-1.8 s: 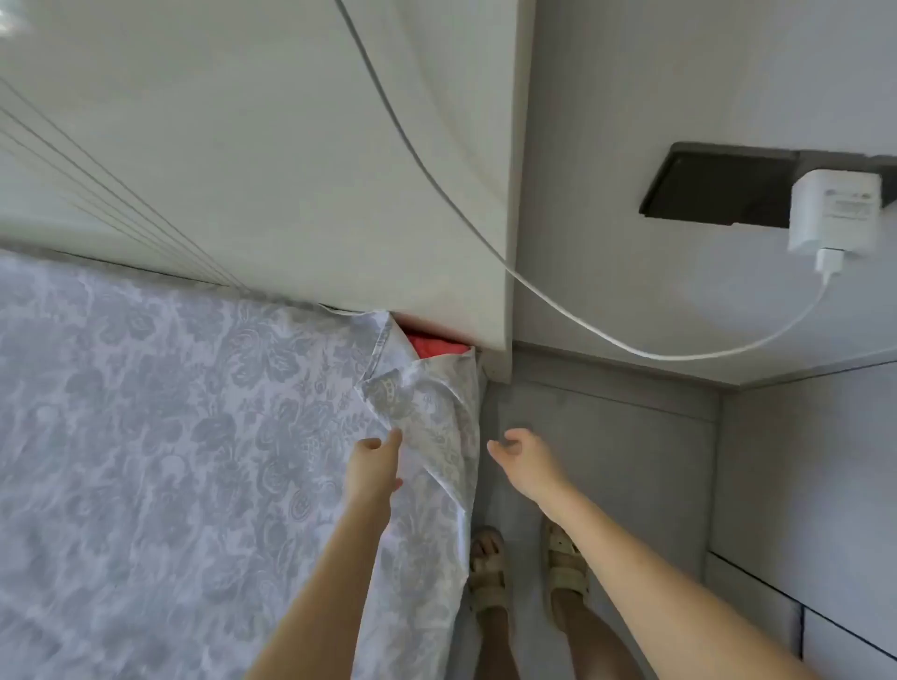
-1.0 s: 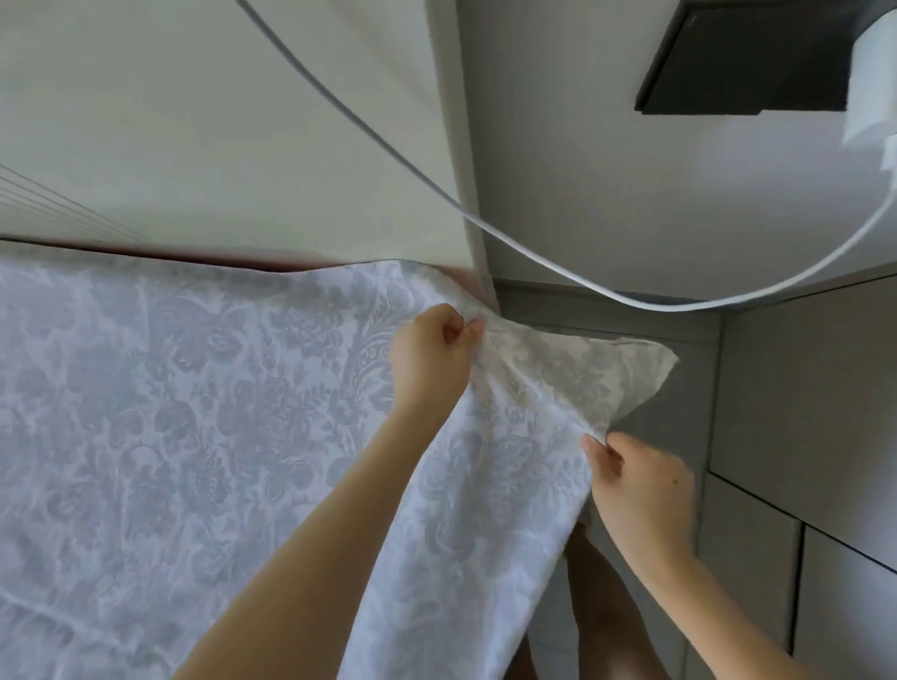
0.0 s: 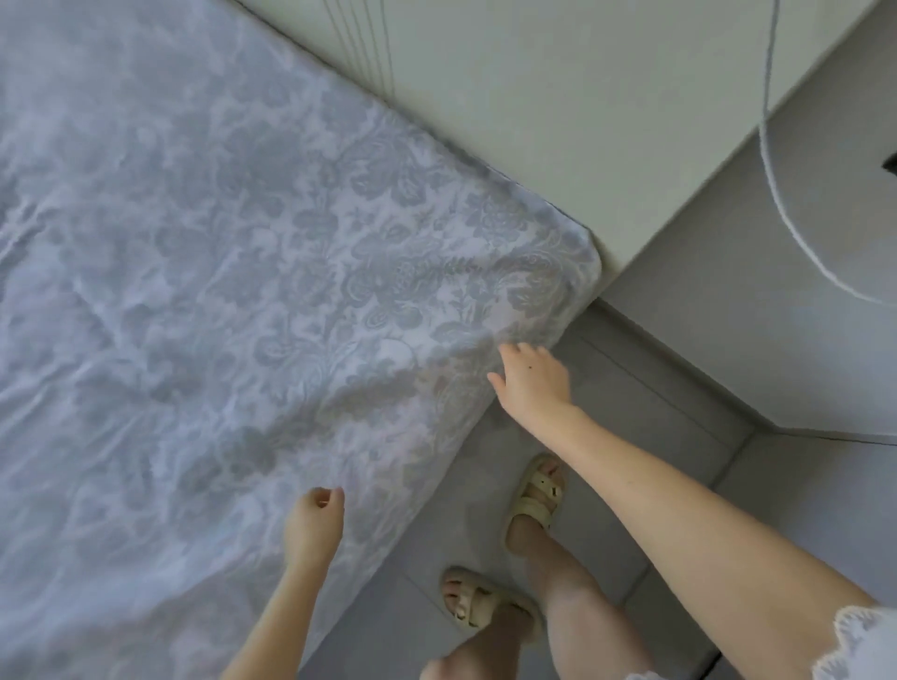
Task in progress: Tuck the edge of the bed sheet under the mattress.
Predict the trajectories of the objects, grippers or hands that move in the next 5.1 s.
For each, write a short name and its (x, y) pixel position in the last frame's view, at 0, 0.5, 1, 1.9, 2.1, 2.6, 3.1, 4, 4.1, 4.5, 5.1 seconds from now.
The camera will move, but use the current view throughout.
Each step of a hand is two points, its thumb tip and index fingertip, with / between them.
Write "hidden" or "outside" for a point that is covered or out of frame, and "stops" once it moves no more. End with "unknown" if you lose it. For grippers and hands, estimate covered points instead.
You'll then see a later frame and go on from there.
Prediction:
grey floral bed sheet: (224, 308) (224, 308) (32, 662) outside outside outside outside outside outside outside outside
left hand: (335, 487)/(344, 505) outside outside outside outside outside outside outside outside outside outside
right hand: (489, 364)/(502, 348) (234, 643)/(232, 594) outside outside outside outside outside outside outside outside outside

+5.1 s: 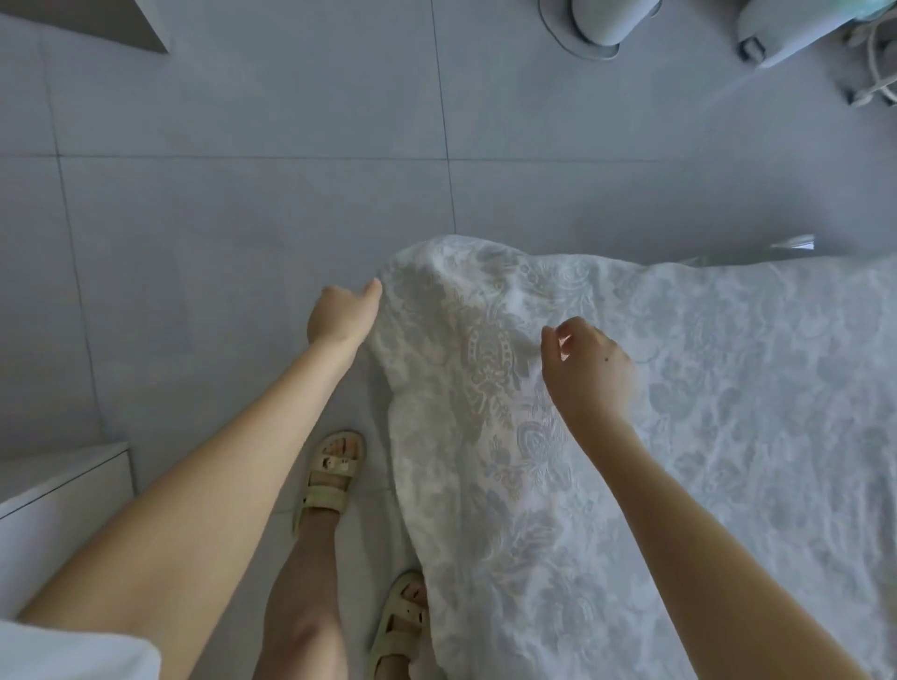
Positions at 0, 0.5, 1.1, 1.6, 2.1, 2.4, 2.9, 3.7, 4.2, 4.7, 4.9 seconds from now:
grey floral bed sheet: (673, 435) (598, 403) (618, 387) (611, 384) (620, 383) (630, 388) (631, 363) (649, 383) (638, 340) (619, 293) (624, 289)
left hand: (371, 279)/(351, 310) (455, 223)/(443, 245) (447, 203)/(439, 234) (446, 236)/(417, 274) (490, 255)/(469, 238) (485, 283)/(474, 299) (447, 240)/(437, 247) (551, 236)/(514, 241) (471, 156)/(440, 159) (379, 100)/(367, 137) (387, 170)/(350, 200)
right hand: (553, 322)/(558, 333) (541, 239)/(547, 216) (596, 190)/(578, 198) (547, 236)/(567, 221) (593, 275)/(607, 275) (562, 268)/(577, 267) (568, 250)/(575, 264) (560, 246)/(566, 251) (571, 254)/(578, 264) (605, 133)/(591, 101) (598, 188)/(592, 159)

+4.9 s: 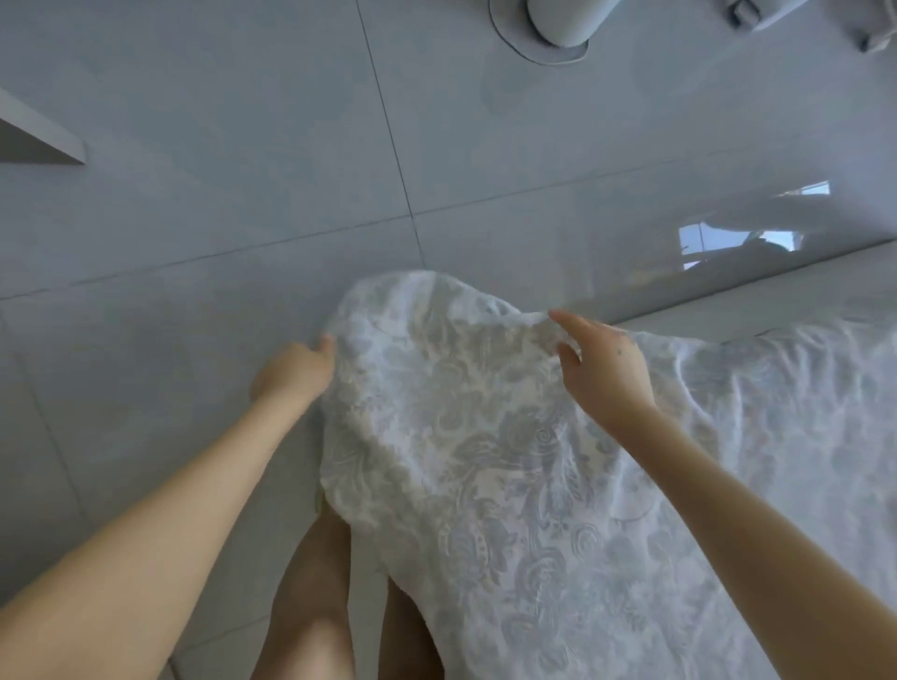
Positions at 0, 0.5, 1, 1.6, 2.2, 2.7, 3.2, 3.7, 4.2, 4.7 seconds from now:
grey floral bed sheet: (603, 491) (673, 490) (709, 514) outside outside outside outside outside outside outside
left hand: (325, 331)/(293, 359) (386, 428)/(390, 462) (408, 455)/(414, 452) (536, 455)/(519, 427) outside outside outside outside outside outside
right hand: (565, 337)/(555, 297) (558, 423)/(564, 407) (543, 433)/(545, 422) (743, 635)/(729, 594) outside outside outside outside outside outside

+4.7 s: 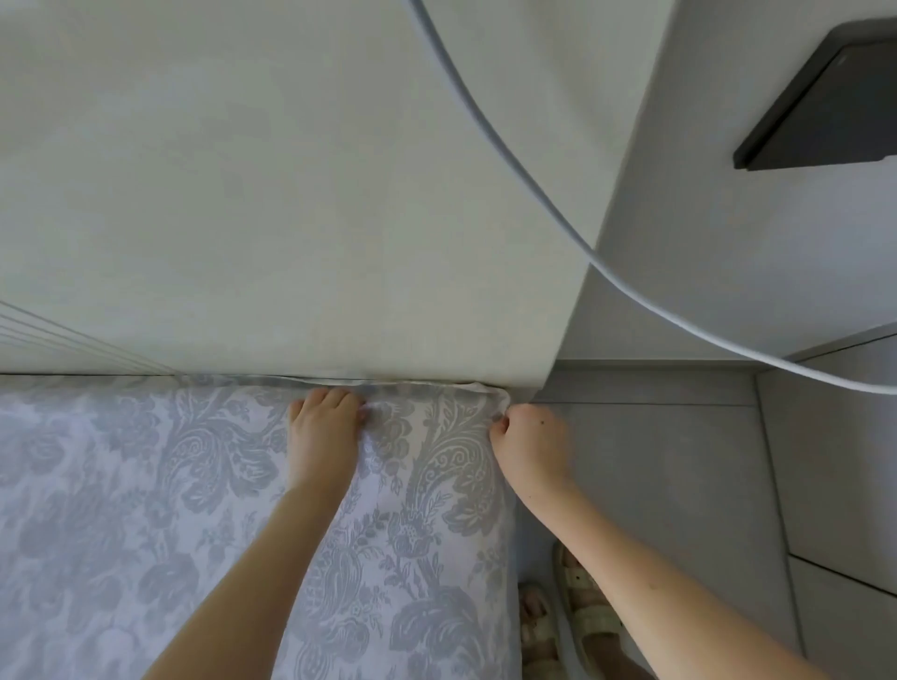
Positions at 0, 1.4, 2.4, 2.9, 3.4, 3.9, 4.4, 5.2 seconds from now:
grey floral bed sheet: (231, 512) (275, 501) (290, 575) (190, 619) (182, 641) (182, 676) outside outside
red mattress: hidden hidden (268, 394) (188, 406) (119, 402) (174, 414) (154, 429) (53, 454)
left hand: (351, 427)/(356, 420) (451, 407)/(444, 391) (385, 383)/(399, 369) (350, 352)/(366, 369) (349, 367)/(359, 381) (396, 396)/(391, 411) (385, 389)/(369, 437) (371, 455)/(368, 469)
right hand: (503, 411)/(506, 435) (483, 399)/(469, 400) (390, 458)/(427, 411) (378, 396)/(406, 412) (418, 427)/(426, 445) (391, 417)/(415, 441) (378, 461)/(353, 451) (505, 503)/(458, 488)

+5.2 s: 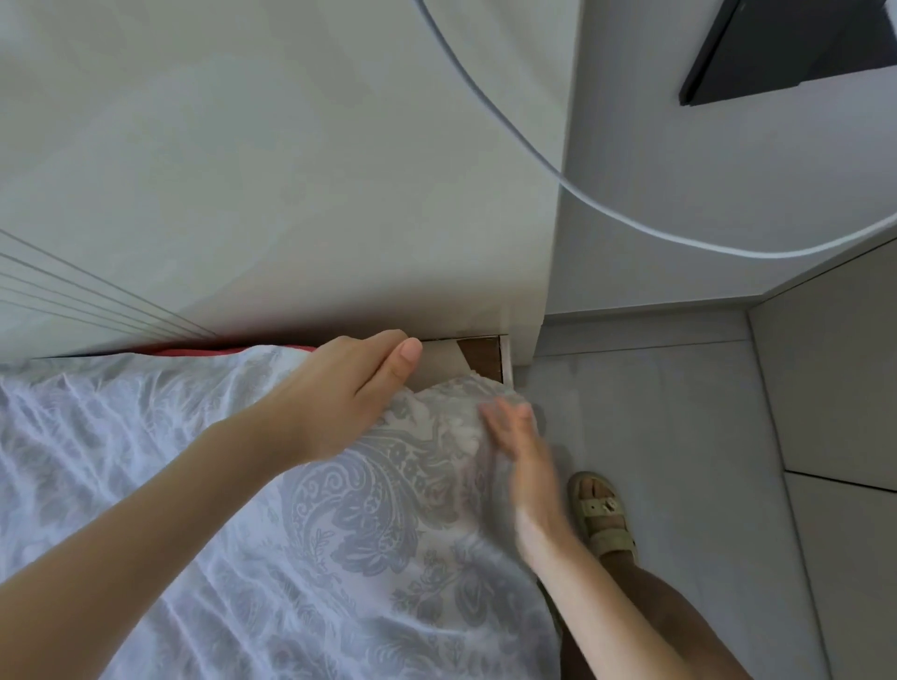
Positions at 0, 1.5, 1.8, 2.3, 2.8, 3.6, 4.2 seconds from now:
grey floral bed sheet: (294, 526) (328, 447) (338, 451) (384, 489) (414, 509) (421, 511) (412, 580)
left hand: (410, 339)/(404, 372) (467, 356)/(462, 344) (460, 350)/(463, 337) (438, 330)/(445, 324) (537, 401)/(523, 406) (561, 408)/(542, 399) (547, 493)/(530, 488)
right hand: (513, 398)/(475, 395) (521, 337)/(487, 365) (480, 350)/(484, 332) (531, 336)/(520, 328) (535, 463)/(514, 450) (545, 438)/(497, 455) (576, 557)/(531, 556)

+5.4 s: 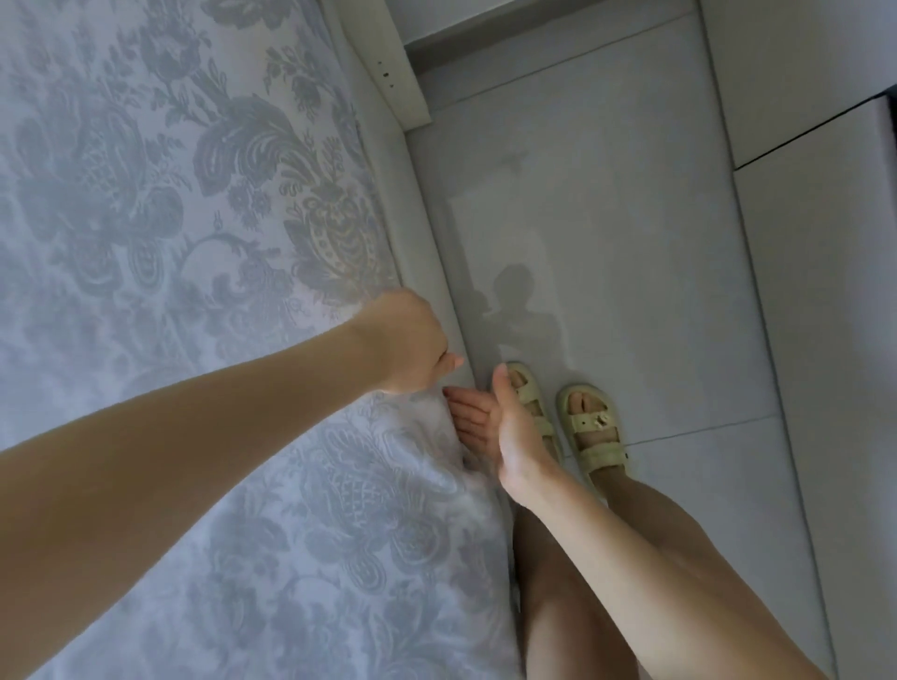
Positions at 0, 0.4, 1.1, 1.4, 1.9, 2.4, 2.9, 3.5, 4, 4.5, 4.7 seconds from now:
grey floral bed sheet: (224, 301) (270, 482) (266, 422) (289, 512) (329, 542) (348, 652) (333, 581) (340, 637) outside outside outside
left hand: (467, 352)/(418, 352) (472, 371)/(401, 382) (475, 443)/(456, 435) (526, 488)/(479, 498) (515, 547)/(482, 556) (517, 549)/(464, 576) (525, 612)/(493, 594) outside outside outside outside
right hand: (496, 366)/(438, 394) (457, 430)/(407, 440) (526, 509)/(477, 530) (530, 610)/(494, 591) (497, 581)/(455, 576) (446, 576)/(426, 603) outside outside outside outside outside

